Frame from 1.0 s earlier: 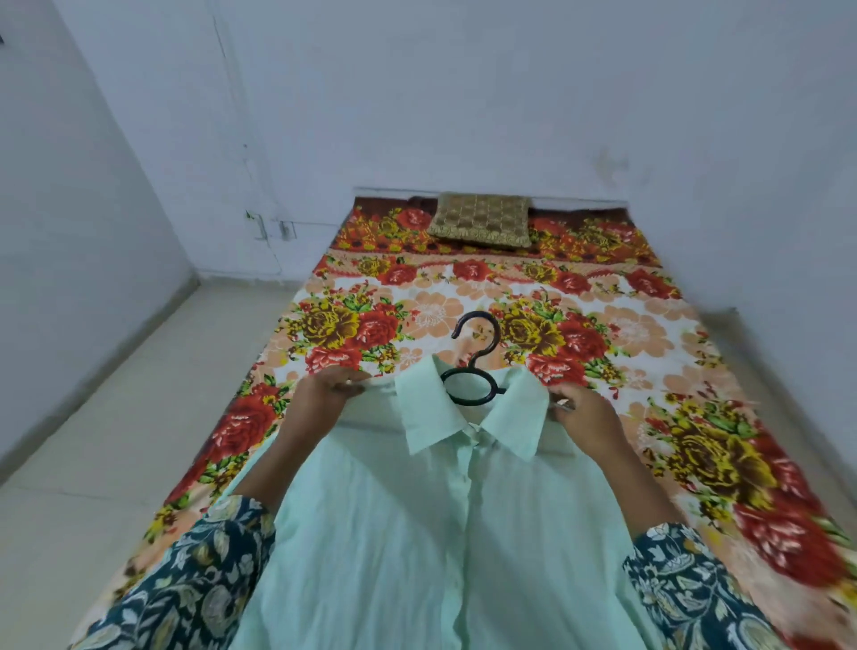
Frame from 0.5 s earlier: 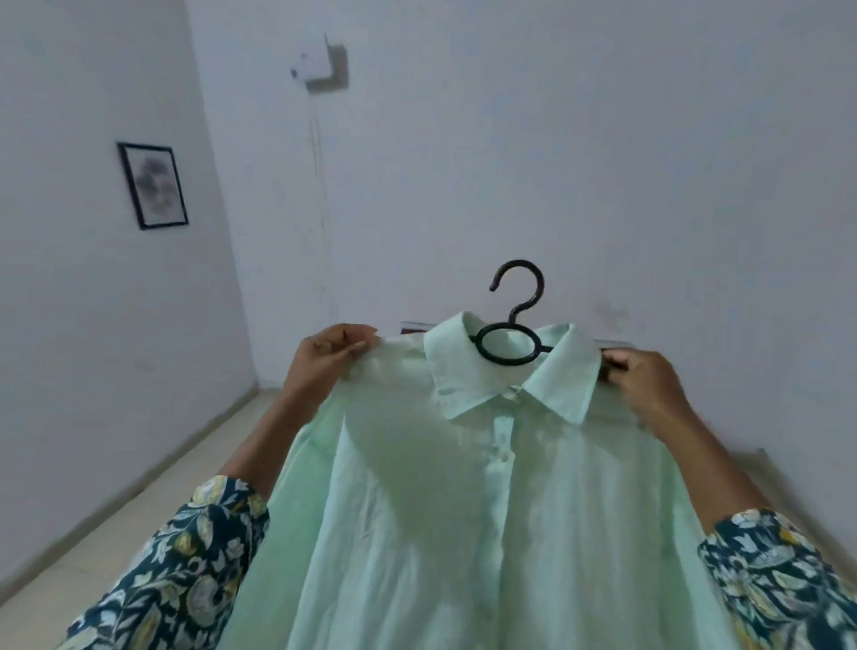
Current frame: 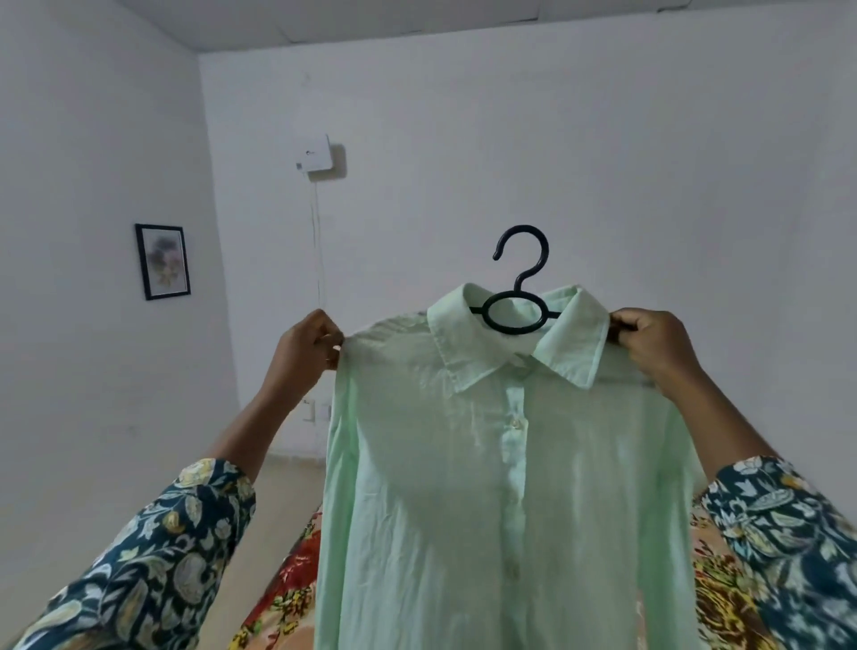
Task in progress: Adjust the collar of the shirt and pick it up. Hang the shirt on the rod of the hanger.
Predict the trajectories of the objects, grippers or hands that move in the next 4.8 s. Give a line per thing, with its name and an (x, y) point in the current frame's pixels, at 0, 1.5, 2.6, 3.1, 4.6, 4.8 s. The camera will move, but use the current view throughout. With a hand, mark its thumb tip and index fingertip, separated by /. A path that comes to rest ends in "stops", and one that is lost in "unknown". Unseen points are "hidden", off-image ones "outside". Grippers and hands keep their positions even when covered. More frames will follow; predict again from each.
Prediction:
mint green shirt on a black hanger: (512, 476) (519, 468) (523, 478) (536, 482) (573, 593) outside
left hand: (328, 339)/(334, 344) (409, 317)/(421, 304) (420, 327)/(435, 322) (447, 336)/(455, 332) (464, 362)/(480, 355) (668, 383)/(677, 385)
right hand: (616, 335)/(598, 322) (650, 336)/(674, 327) (591, 294)/(586, 295) (515, 289)/(490, 286) (831, 409)/(805, 396) outside

